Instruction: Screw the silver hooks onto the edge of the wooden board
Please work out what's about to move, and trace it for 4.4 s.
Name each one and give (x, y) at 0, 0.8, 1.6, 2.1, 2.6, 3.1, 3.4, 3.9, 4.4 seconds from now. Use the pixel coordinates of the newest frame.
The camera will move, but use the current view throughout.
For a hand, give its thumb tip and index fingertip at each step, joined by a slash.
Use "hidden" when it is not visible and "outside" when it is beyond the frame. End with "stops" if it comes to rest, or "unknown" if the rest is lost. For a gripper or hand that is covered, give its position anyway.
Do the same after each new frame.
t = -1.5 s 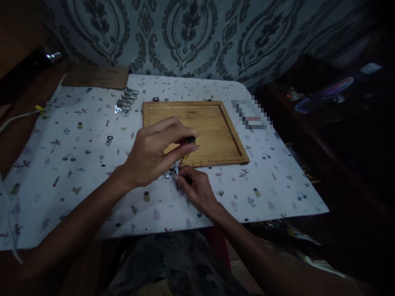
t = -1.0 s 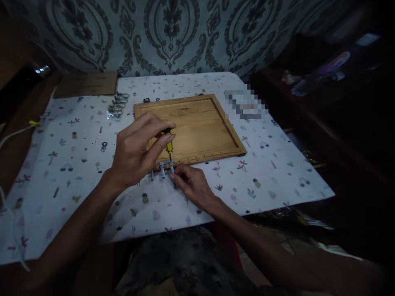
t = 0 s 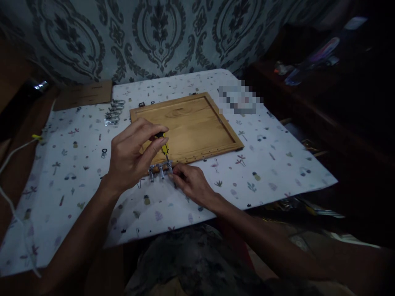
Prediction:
yellow and black screwdriver: (164, 146) (165, 146) (166, 147) (165, 148) (167, 149) (167, 151) (167, 148) (172, 149) (173, 149)
left hand: (165, 138)/(172, 132) (166, 140)/(172, 129) (167, 139)/(173, 131) (165, 140)/(173, 132) (167, 143)/(177, 135) (169, 143)/(178, 138) (177, 146)/(178, 140) (177, 147)/(181, 138) (178, 148)/(181, 145)

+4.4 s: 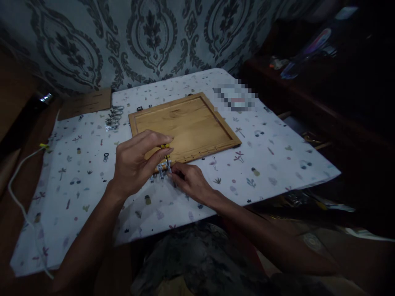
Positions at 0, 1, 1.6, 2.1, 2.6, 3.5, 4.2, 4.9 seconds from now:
left hand: (171, 148)/(174, 144) (162, 141)/(166, 136) (163, 142)/(169, 135) (168, 143)/(170, 138) (166, 142)/(168, 137) (163, 142)/(170, 138) (163, 141)/(167, 136) (167, 144)/(169, 139)

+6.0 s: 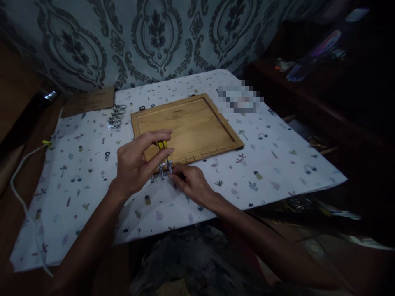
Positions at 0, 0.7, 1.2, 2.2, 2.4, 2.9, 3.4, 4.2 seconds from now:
yellow and black screwdriver: (163, 147) (173, 152) stops
left hand: (171, 149)/(172, 137) (171, 155)/(180, 149) (172, 156)/(177, 143) (172, 151)/(174, 142) (170, 152)/(173, 142) (170, 157)/(175, 147) (171, 157)/(176, 147) (168, 153)/(174, 144)

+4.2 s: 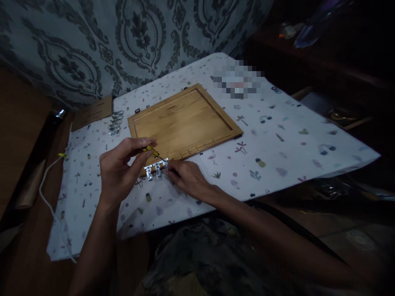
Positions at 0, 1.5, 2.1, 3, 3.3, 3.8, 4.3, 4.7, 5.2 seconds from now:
left hand: (152, 152)/(152, 143) (155, 147)/(155, 141) (146, 145)/(144, 140) (148, 150)/(147, 144) (149, 152)/(148, 144) (151, 150)/(150, 147) (153, 147)/(155, 147) (155, 147)/(149, 140) (156, 150)/(156, 143)

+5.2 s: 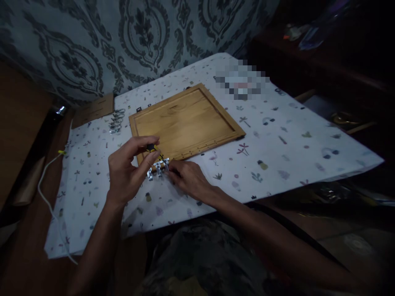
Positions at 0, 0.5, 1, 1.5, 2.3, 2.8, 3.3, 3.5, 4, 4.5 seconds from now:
left hand: (158, 150)/(158, 142) (154, 147)/(155, 137) (156, 147)/(156, 138) (153, 146)/(154, 137) (143, 147)/(147, 135) (147, 146)/(150, 136) (151, 148)/(156, 138) stops

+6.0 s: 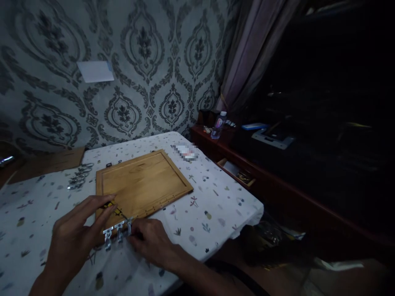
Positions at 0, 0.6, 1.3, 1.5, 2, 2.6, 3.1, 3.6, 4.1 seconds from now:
left hand: (113, 210)/(114, 201) (116, 209)/(117, 201) (120, 205)/(121, 197) (120, 204)/(121, 196) (119, 205)/(122, 196) (117, 206)/(120, 198) (120, 204)/(120, 192) (121, 203)/(123, 191) (125, 202)/(125, 192)

